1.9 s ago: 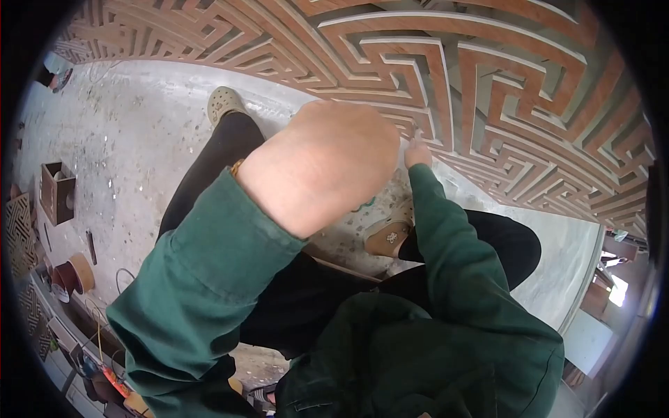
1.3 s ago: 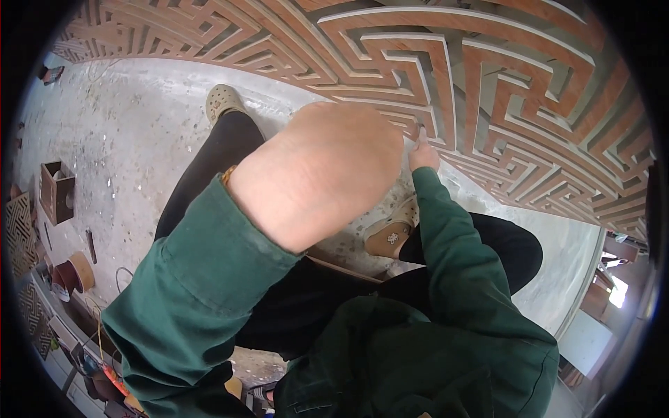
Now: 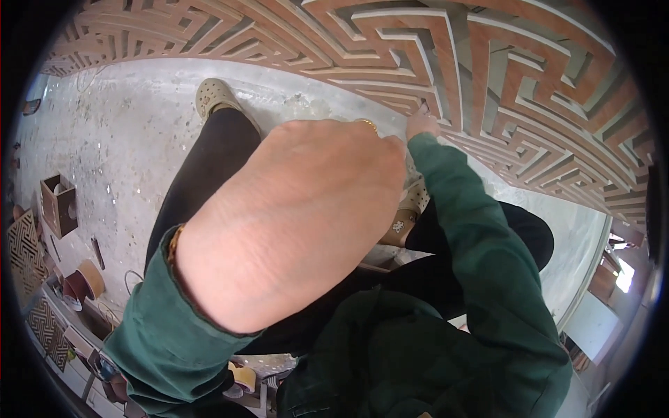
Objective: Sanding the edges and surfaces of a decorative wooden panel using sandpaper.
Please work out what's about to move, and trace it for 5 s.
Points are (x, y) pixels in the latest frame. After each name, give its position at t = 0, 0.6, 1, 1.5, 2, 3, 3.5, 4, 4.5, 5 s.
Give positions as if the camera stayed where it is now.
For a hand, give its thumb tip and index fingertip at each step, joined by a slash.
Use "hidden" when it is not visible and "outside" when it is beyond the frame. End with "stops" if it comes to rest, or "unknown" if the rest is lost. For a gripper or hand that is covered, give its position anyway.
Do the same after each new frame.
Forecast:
worn folded sandpaper strip: (421, 106) (424, 106) (422, 106) (417, 107) (411, 109) (402, 109) (400, 109) (400, 104) (400, 108) (405, 103)
left hand: (384, 192)/(378, 159) (390, 199)/(376, 169) (394, 195)/(381, 161) (391, 196)/(378, 165) (382, 209)/(384, 167) (367, 214)/(377, 161) (378, 206)/(384, 156) (376, 206)/(379, 152) (384, 200)/(390, 149) (377, 204)/(378, 155)
right hand: (415, 116)/(425, 106) (415, 115)/(415, 110) (415, 119)/(419, 101) (415, 116)/(415, 102) (404, 118)/(412, 100) (393, 118)/(408, 97) (396, 121)/(401, 104) (393, 116)/(410, 92) (395, 122)/(395, 111) (400, 110)/(411, 90)

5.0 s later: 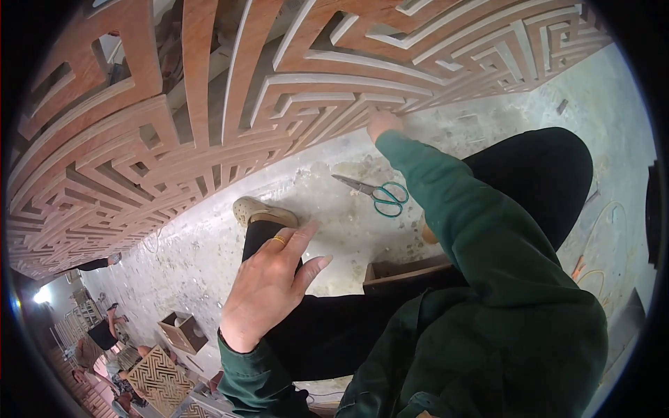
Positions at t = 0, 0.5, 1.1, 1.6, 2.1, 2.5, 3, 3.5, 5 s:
worn folded sandpaper strip: (372, 113) (374, 116) (375, 114) (385, 115) (378, 116) (383, 116) (383, 109) (397, 109) hidden
left hand: (324, 261)/(312, 226) (324, 264)/(315, 225) (327, 266)/(315, 229) (330, 272)/(319, 230) (330, 272)/(320, 231) (336, 270)/(327, 230) (336, 274)/(324, 235) (329, 279)/(317, 245) (286, 279)/(269, 259)
right hand: (373, 122)/(367, 99) (380, 125)/(375, 108) (379, 119)/(376, 113) (386, 131)/(381, 105) (380, 130)/(378, 103) (381, 131)/(379, 104) (387, 121)/(381, 99) (402, 122)/(392, 103) (416, 150)/(410, 134)

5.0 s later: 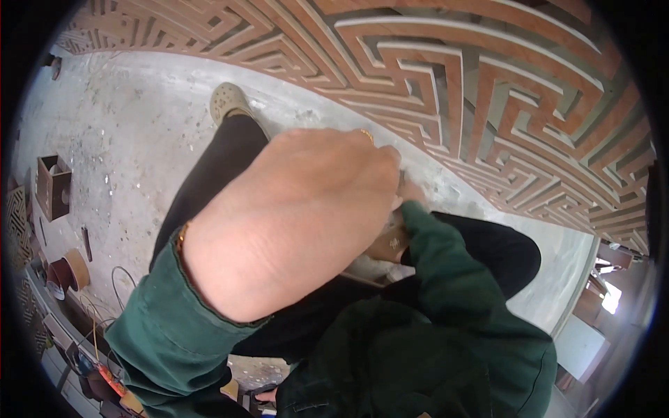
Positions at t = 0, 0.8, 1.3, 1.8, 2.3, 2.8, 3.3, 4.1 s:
worn folded sandpaper strip: hidden (405, 129) (413, 134) (418, 135) (411, 134) (416, 139) (440, 162) (581, 324)
left hand: (385, 205)/(383, 167) (376, 224)/(381, 174) (370, 237)/(379, 186) (375, 247)/(382, 197) (383, 250)/(391, 201) (360, 199)/(349, 168) (454, 184)/(442, 185) (156, 333)/(137, 322)
right hand: (401, 180)/(405, 165) (402, 137)/(407, 118) (411, 143)/(413, 123) (415, 143)/(416, 126) (407, 140)/(414, 127) (416, 143)/(416, 141) (456, 185)/(443, 174) (569, 168)/(552, 139)

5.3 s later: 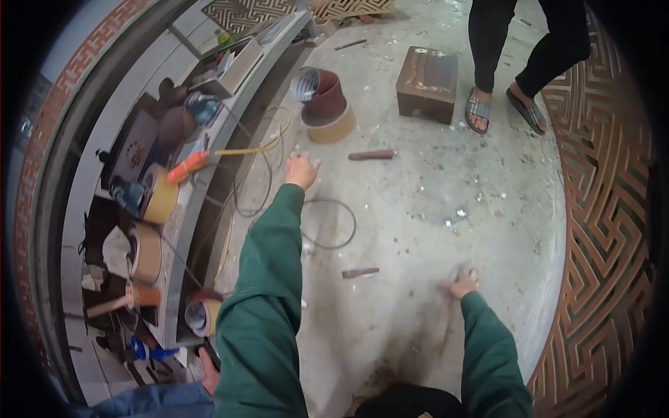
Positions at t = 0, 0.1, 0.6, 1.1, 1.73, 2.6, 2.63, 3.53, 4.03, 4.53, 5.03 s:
green-handled scissors: outside outside outside outside outside outside outside (388, 403) (345, 385) (339, 381) (339, 378)
large roll of red-brown sandpaper: (324, 104) (324, 104) (322, 101) (330, 150) (335, 306) (336, 339) (338, 339) (324, 354) (333, 357) stops
tapered folded sandpaper strip: (371, 156) (371, 156) (371, 156) (379, 163) (277, 225) stops
fresh red-brown sandpaper piece: hidden hidden hidden hidden hidden hidden hidden (305, 330) (298, 338) (299, 347) (295, 349)
left hand: (320, 161)/(306, 155) (322, 138)/(309, 129) (342, 135)/(327, 117) (349, 185)/(341, 184) (346, 344)/(339, 338) (318, 340)/(309, 322) (323, 340)/(314, 320) (291, 332)/(298, 314) (287, 343)/(290, 316) (287, 348)/(287, 322) (286, 348)/(287, 327)
right hand: (438, 285)/(468, 262) (427, 285)/(466, 264) (421, 296)/(464, 274) (422, 292)/(464, 267) (506, 410)/(499, 413) outside outside (403, 395)/(399, 390) (354, 385)/(344, 381) (341, 387)/(337, 380) (335, 388)/(339, 384)

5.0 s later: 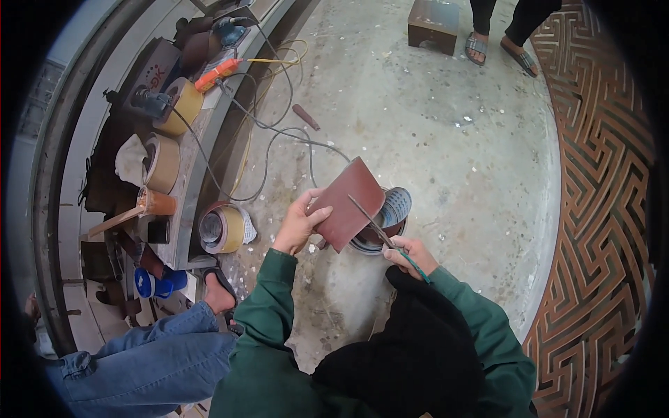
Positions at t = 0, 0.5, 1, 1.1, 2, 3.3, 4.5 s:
green-handled scissors: (387, 239) (383, 232) (383, 231) (380, 228) (459, 260) hidden hidden
large roll of red-brown sandpaper: (379, 220) (382, 219) (383, 216) (383, 216) (394, 219) stops
fresh red-brown sandpaper piece: (338, 214) (342, 220) (345, 224) (344, 226) (324, 206) (576, 393) (555, 409)
left hand: (330, 210)/(328, 192) (336, 214)/(333, 196) (340, 219)/(345, 211) (341, 221)/(346, 214) (311, 197)/(316, 190) unknown
right hand: (383, 253)/(383, 254) (378, 241)/(379, 249) (372, 238)/(370, 242) (371, 236)/(368, 236) (446, 268)/(454, 267) (562, 401)/(570, 392) (547, 414)/(558, 405)

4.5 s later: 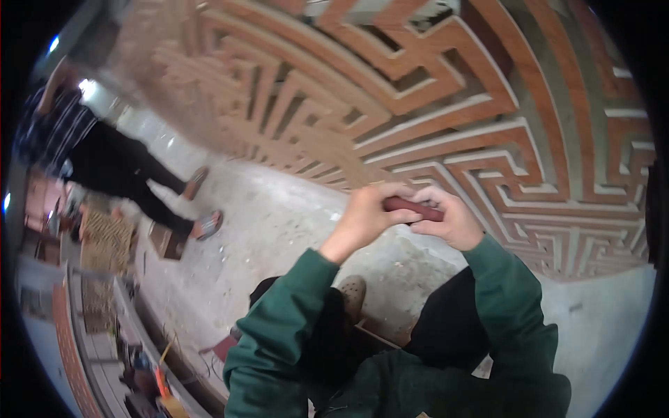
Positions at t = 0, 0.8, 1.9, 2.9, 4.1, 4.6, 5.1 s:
fresh red-brown sandpaper piece: (413, 209) (395, 238) (395, 251) (408, 250) (455, 221) (450, 235) (456, 228)
left hand: (413, 215)/(411, 193) (392, 245)/(390, 235) (390, 261)/(390, 253) (386, 268)/(374, 253) (366, 333)/(372, 318) (354, 337)/(367, 318) (345, 337)/(356, 320)
right hand: (413, 225)/(412, 203) (396, 249)/(398, 237) (403, 259)/(402, 245) (414, 241)/(406, 242) (449, 225)/(457, 210) (446, 240)/(454, 225) (444, 232)/(454, 218)

